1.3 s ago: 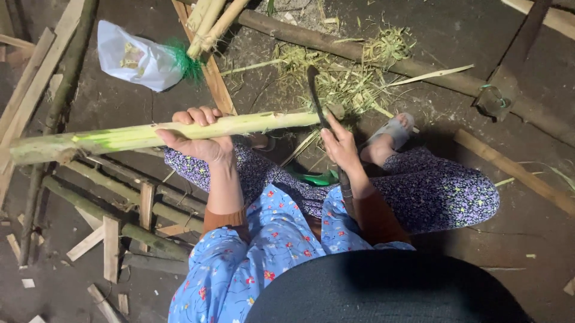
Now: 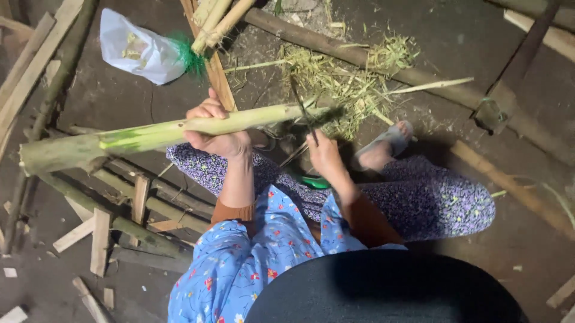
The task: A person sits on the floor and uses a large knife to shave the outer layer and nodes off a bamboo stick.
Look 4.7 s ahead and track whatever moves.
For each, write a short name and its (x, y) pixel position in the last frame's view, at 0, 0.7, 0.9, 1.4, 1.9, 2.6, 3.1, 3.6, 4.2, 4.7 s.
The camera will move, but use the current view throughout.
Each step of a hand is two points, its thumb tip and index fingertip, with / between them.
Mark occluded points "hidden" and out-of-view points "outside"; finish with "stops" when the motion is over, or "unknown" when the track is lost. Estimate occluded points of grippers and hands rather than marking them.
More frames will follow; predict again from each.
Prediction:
partly peeled green bamboo stick: (178, 133) (169, 132) (171, 133) (155, 138) (167, 130) (156, 133) (171, 116) (174, 130) (164, 126) (161, 130)
large dark curved knife: (309, 124) (312, 122) (306, 122) (385, 107) (321, 121) (347, 123) (298, 138) (290, 141) (306, 127) (307, 131)
left hand: (180, 133)/(209, 120) (164, 132)/(190, 119) (166, 134)/(195, 120) (118, 150)/(148, 133) (138, 137)/(163, 125) (126, 140)/(149, 130) (173, 124)/(189, 106) (184, 125)/(194, 115) (164, 124)/(176, 113) (164, 129)/(177, 116)
right hand: (307, 138)/(308, 139) (306, 136)/(310, 127) (315, 135)/(324, 113) (378, 119)/(382, 104) (320, 138)/(337, 109) (335, 134)/(354, 106) (298, 156)/(298, 145) (297, 157)/(300, 160) (306, 141)/(309, 143) (305, 142)/(318, 118)

